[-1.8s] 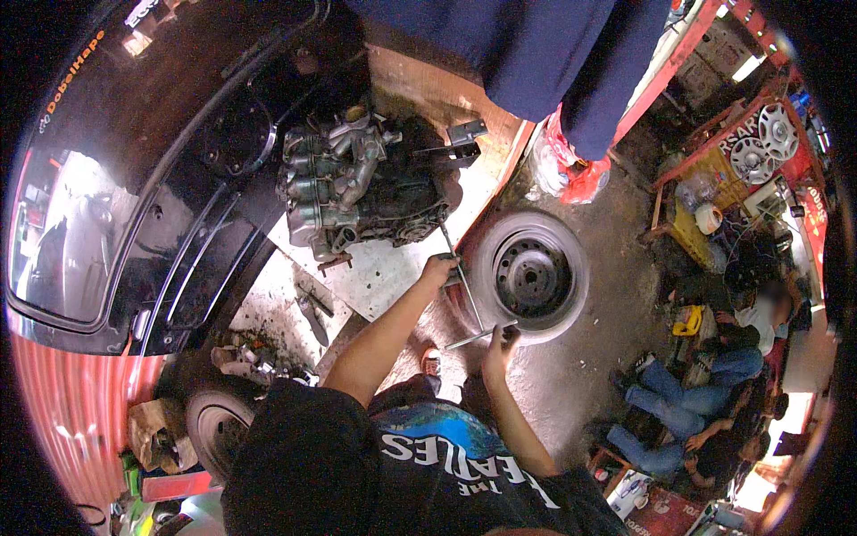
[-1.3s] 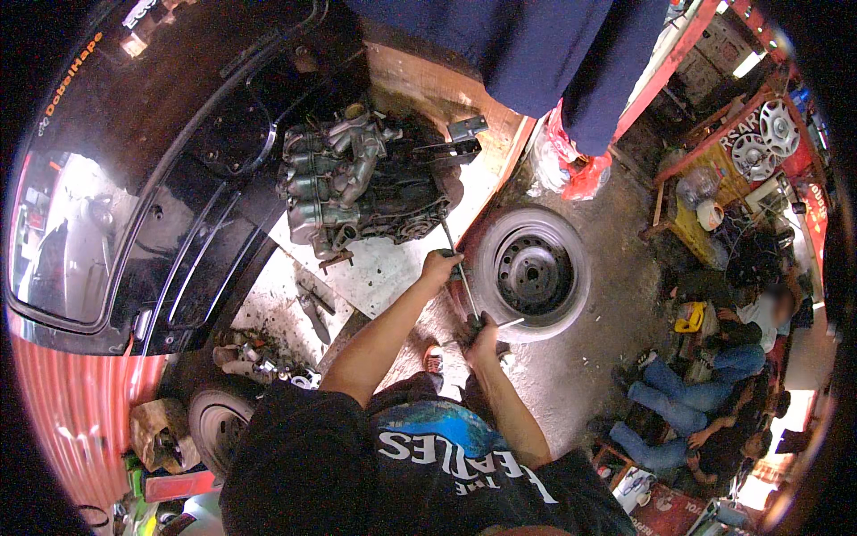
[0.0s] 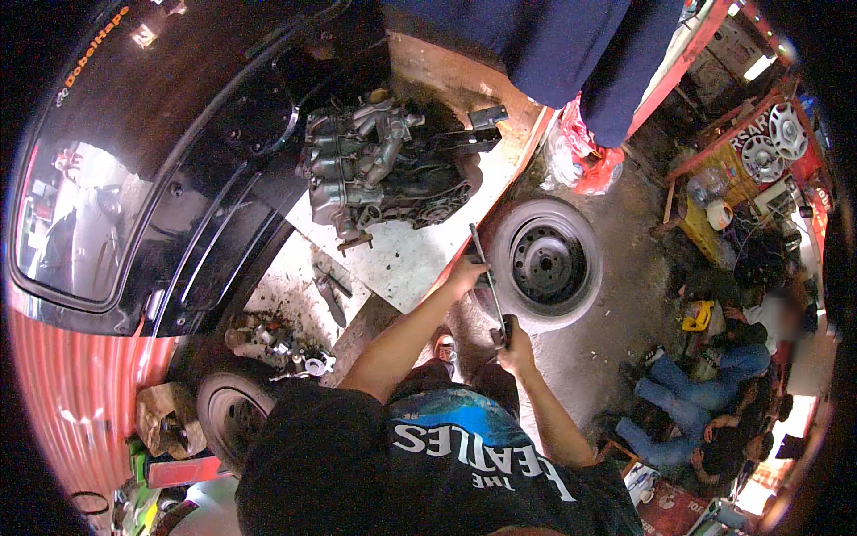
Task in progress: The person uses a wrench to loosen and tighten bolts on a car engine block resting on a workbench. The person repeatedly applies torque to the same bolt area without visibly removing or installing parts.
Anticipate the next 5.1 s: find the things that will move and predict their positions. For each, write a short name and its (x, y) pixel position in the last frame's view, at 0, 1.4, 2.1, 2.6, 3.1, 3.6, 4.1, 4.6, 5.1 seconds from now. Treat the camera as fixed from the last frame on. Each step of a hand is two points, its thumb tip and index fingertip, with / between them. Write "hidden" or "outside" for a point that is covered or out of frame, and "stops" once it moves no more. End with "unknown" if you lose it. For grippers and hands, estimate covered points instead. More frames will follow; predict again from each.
metal T-handle socket wrench: (491, 287) (450, 321) (435, 286) (413, 266) (395, 254) (400, 273) stops
left hand: (490, 264)/(488, 268) (390, 268)/(387, 260) (396, 264)/(400, 257) (381, 267)/(383, 261) (364, 273)/(362, 268) (411, 256)/(410, 250) (379, 268)/(379, 265) (383, 277)/(376, 272) (392, 216)/(393, 218)
right hand: (494, 330)/(503, 325) (458, 368)/(466, 358) (448, 331)/(451, 321) (429, 324)/(433, 304) (411, 287)/(410, 275) (417, 251)/(416, 249) (434, 257)/(434, 254) (437, 262)/(437, 258) (422, 238)/(420, 234)

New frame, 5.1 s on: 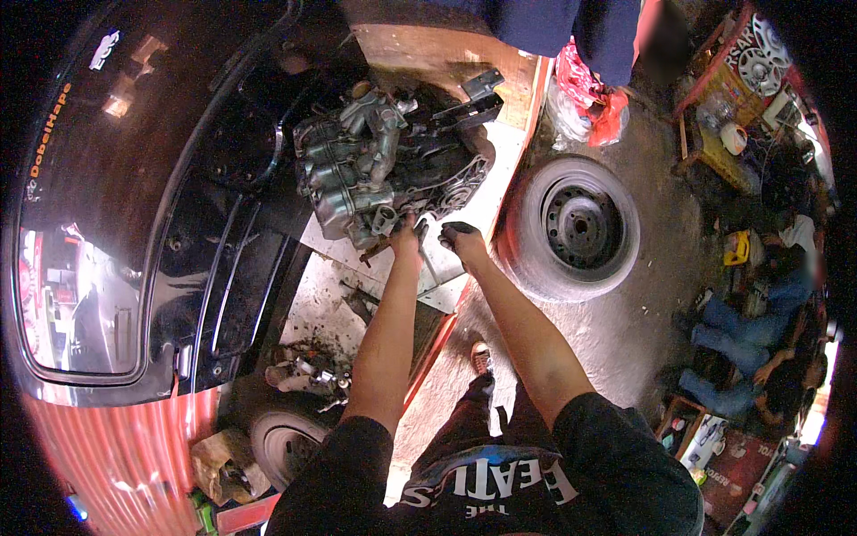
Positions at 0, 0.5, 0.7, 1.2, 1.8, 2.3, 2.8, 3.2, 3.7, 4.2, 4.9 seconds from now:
right hand: (447, 228)/(443, 225) (443, 217)/(442, 212) (438, 212)/(438, 206) (434, 210)/(436, 205) (433, 209)/(434, 202) (435, 211)/(438, 205) (435, 208)/(439, 203) (431, 203)/(438, 202) (430, 205)/(440, 202) (430, 205)/(440, 200) (432, 204)/(432, 209)

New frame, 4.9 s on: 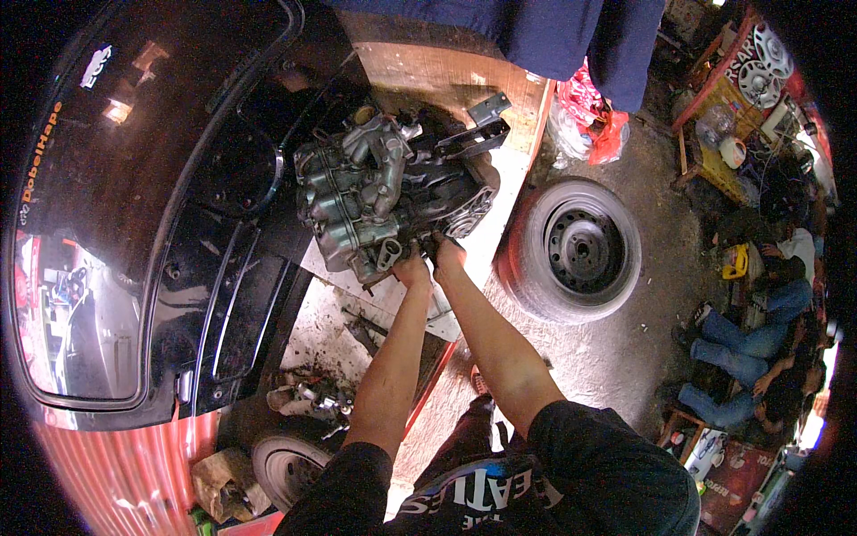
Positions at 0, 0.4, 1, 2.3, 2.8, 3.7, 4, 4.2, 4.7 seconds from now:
metal T-handle socket wrench: (435, 306) (435, 306) (422, 304) (470, 296) (462, 298) (455, 304) stops
right hand: (435, 231)/(435, 236) (437, 227)/(430, 230) (424, 291)/(430, 282) (490, 314)/(490, 316) (495, 324)/(489, 330) (485, 330)/(481, 335) (485, 332)/(483, 336) (485, 331)/(481, 335) (474, 331)/(472, 335)

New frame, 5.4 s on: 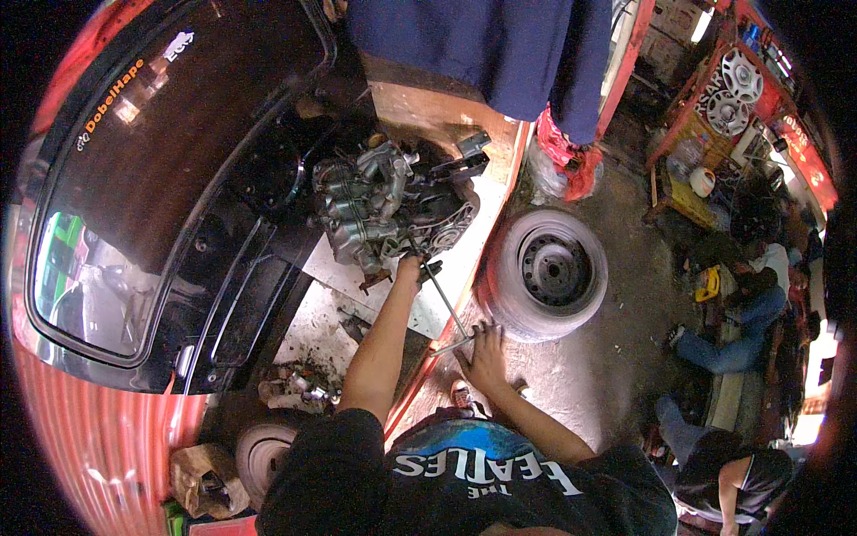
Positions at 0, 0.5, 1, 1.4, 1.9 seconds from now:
right hand: (462, 347)/(480, 330) (472, 353)/(491, 328) (473, 339)/(504, 327) (481, 327)/(463, 340) (473, 315)/(456, 329)

